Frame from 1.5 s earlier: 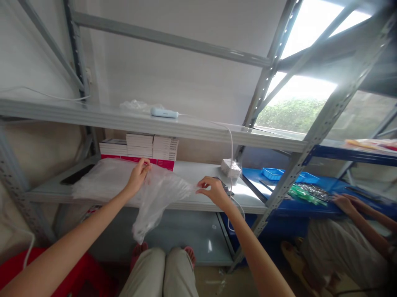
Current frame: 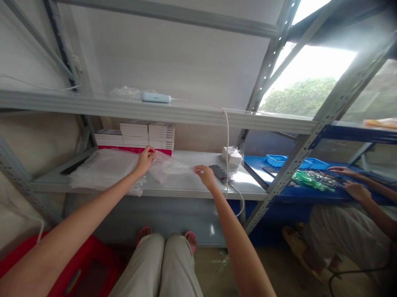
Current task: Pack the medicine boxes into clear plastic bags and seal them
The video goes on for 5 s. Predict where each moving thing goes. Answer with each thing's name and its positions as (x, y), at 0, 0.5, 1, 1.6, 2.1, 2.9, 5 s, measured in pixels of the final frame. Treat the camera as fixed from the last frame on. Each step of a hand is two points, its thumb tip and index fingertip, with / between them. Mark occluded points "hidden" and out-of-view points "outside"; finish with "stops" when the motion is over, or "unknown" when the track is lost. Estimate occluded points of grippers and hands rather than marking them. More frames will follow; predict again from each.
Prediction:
clear plastic bag: (172, 171) (170, 165) (166, 158) (168, 164) (165, 168) (154, 183) hidden
left hand: (157, 153)/(155, 153) (165, 146)/(163, 148) (158, 140)/(156, 140) (168, 167)/(163, 170) (146, 170)/(150, 164) (137, 190)/(146, 168) (146, 170)/(146, 169)
right hand: (195, 170)/(193, 169) (173, 181)/(178, 170) (167, 173)/(171, 163) (180, 170)/(176, 166) (192, 174)/(190, 172) unknown

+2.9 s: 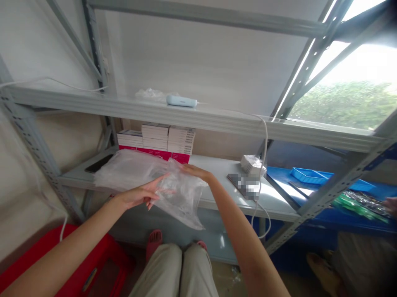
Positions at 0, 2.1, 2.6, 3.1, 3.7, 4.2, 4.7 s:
bundle of white and blue medicine boxes: (253, 167) (253, 167) (248, 170) (243, 164) (202, 188) (200, 181) (200, 181)
clear plastic wrapper: (253, 166) (253, 166) (248, 170) (244, 163) (202, 186) (202, 177) (198, 177)
left hand: (160, 199)/(167, 175) (166, 176)/(166, 174) (210, 176)/(210, 178) (209, 172)/(209, 174) (202, 178)/(204, 177) (187, 166)/(186, 167) (181, 163)/(181, 161)

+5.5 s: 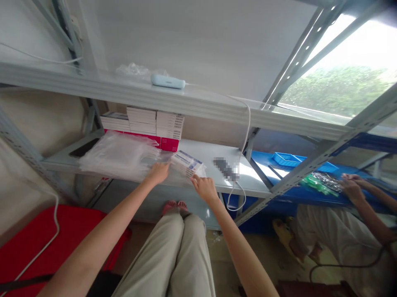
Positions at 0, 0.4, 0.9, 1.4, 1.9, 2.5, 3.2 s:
clear plastic wrapper: (183, 169) (188, 166) (188, 166) (187, 167) (186, 167) (182, 167) (175, 159)
left hand: (166, 168)/(169, 164) (170, 157)/(176, 155) unknown
right hand: (193, 179)/(195, 179) (204, 170)/(203, 167) (203, 162)/(199, 167) (204, 166)/(202, 169) (204, 171)/(203, 167) (197, 167)/(200, 159) (188, 163)/(192, 149)

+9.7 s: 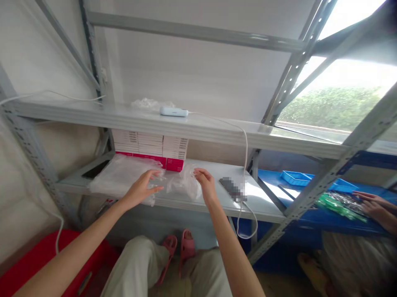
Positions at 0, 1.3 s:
clear plastic wrapper: (184, 183) (183, 197)
left hand: (160, 186)/(160, 174) (185, 181)/(182, 183)
right hand: (198, 173)/(196, 170) (192, 180)/(189, 177)

